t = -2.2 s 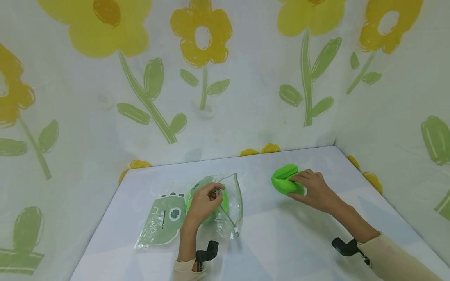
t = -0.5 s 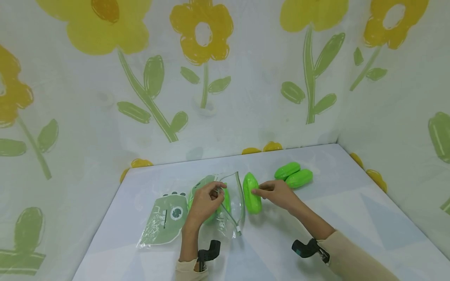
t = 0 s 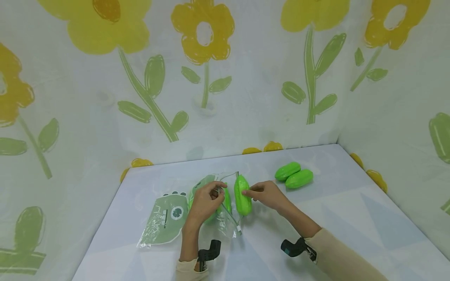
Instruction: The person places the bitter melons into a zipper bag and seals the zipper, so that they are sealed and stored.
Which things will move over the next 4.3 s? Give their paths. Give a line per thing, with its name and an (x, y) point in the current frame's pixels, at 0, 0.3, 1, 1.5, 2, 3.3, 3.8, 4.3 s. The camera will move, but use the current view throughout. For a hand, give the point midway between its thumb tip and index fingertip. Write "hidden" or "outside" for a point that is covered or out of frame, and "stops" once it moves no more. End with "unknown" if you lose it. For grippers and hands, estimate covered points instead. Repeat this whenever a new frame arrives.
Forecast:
green bitter melon: (243, 195) (238, 197) (235, 200) (231, 201) (227, 202) stops
right hand: (244, 193) (240, 196) (236, 199) (230, 201) (227, 202) (255, 192) (285, 181) (296, 179)

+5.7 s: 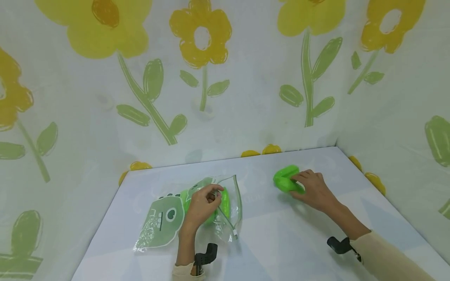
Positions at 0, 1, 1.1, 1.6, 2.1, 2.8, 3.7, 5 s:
green bitter melon: (289, 184) (256, 198) (253, 198) (240, 202) (234, 203) (229, 203) (225, 204) (225, 204)
right hand: (290, 188) (258, 196) (255, 197) (242, 201) (235, 204) (228, 205) (231, 200) (286, 173)

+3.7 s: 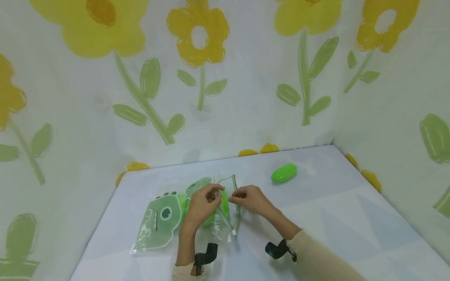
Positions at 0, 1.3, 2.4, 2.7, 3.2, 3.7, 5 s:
green bitter melon: (284, 173) (284, 173) (282, 175) (282, 177) (278, 178) (273, 183) (243, 199)
right hand: (229, 199) (284, 172) (284, 175) (283, 178) (279, 182) (274, 185) (244, 199)

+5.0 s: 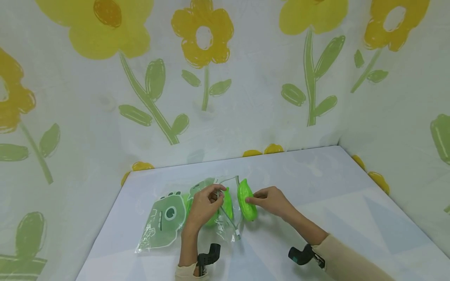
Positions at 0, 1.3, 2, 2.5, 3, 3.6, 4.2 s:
green bitter melon: (247, 200) (234, 203) (230, 204) (227, 203) (225, 203) (222, 204) hidden
right hand: (248, 200) (235, 205) (229, 207) (225, 206) (225, 206) (240, 180) unknown

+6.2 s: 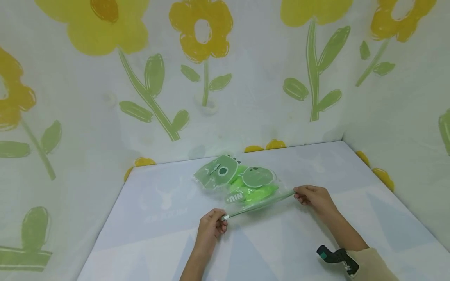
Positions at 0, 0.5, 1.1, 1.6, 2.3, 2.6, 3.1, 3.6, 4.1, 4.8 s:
green bitter melon: (245, 186) (246, 188) (247, 196) stops
green bitter melon: (252, 191) (251, 195) (251, 203) stops
green bitter melon: (259, 195) (256, 200) (254, 208) (252, 209) (258, 206) stops
left hand: (223, 214) (213, 212) (213, 229) (208, 234) stops
right hand: (294, 191) (290, 206) (288, 212) (288, 198) (226, 225) (213, 235) (209, 236) (210, 233) (215, 233) (225, 233)

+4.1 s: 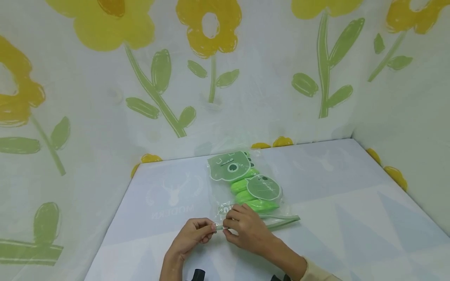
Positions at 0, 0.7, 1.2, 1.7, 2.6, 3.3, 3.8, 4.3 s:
right hand: (223, 231) (232, 231) (241, 231) (251, 229) (262, 228) (272, 227) (276, 227) (279, 226)

